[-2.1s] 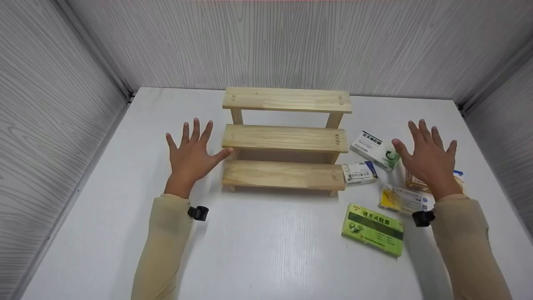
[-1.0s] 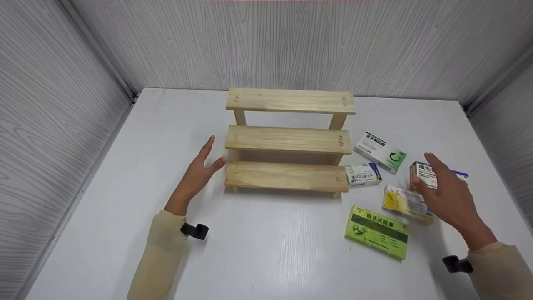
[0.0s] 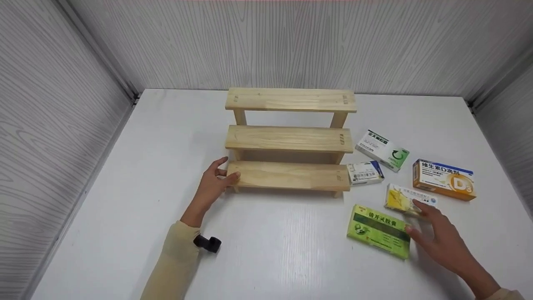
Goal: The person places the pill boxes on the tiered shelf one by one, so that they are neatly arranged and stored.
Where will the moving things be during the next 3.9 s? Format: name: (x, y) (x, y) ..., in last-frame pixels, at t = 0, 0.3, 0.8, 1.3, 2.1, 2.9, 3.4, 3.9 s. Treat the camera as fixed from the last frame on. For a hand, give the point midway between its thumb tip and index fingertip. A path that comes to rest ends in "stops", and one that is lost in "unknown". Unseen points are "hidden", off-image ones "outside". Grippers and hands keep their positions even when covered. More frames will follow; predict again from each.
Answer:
lime green pill box: (379, 231) (379, 231) (379, 231) (379, 230) (380, 223) (381, 176) (355, 149) (329, 123)
right hand: (404, 208) (395, 216) (387, 227) (390, 235) (394, 228) (401, 185) (375, 158) (348, 130)

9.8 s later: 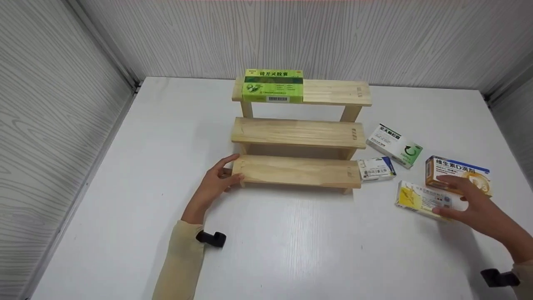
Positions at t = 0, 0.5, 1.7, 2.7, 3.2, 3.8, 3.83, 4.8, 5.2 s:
yellow and white pill box: (424, 200) (424, 200) (424, 201) (434, 192) (434, 170) (427, 143) (427, 141) (379, 97) (368, 96)
right hand: (428, 189) (431, 197) (434, 203) (447, 197) (447, 174) (441, 150) (440, 148) (395, 103) (382, 99)

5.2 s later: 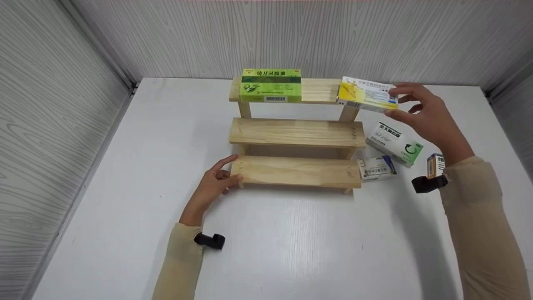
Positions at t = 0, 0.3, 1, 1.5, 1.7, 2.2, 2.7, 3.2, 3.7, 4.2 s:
yellow and white pill box: (367, 95) (361, 92) (341, 85) (334, 84) stops
right hand: (382, 97) (374, 93) (354, 84) (346, 84) (349, 82) (377, 84) (407, 104) (450, 114) (501, 127) (500, 147)

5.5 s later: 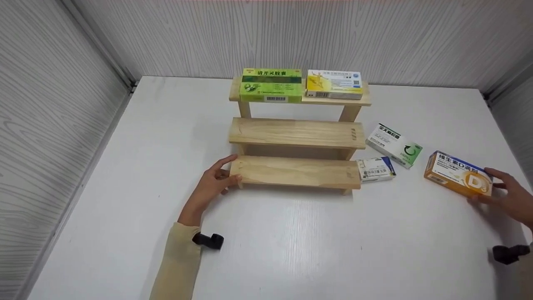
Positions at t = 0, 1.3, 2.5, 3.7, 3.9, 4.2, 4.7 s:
orange and blue vitamin D3 box: (459, 175) (463, 138) (368, 135) (338, 130) stops
right hand: (474, 176) (483, 137) (385, 132) (351, 128) (350, 127) (353, 127) (380, 121)

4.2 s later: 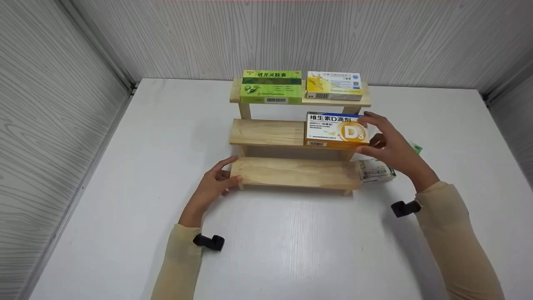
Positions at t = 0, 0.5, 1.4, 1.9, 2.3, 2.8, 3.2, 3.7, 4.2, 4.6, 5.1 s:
white and green pill box: (416, 149) (416, 149) (416, 149) (416, 149) (398, 144) (396, 144) (398, 142) (415, 127) (427, 109) hidden hidden
right hand: (353, 127) (379, 122) (407, 134) (405, 143) (401, 149) (402, 151) (405, 148) (421, 136) (429, 124) (425, 122) (407, 130)

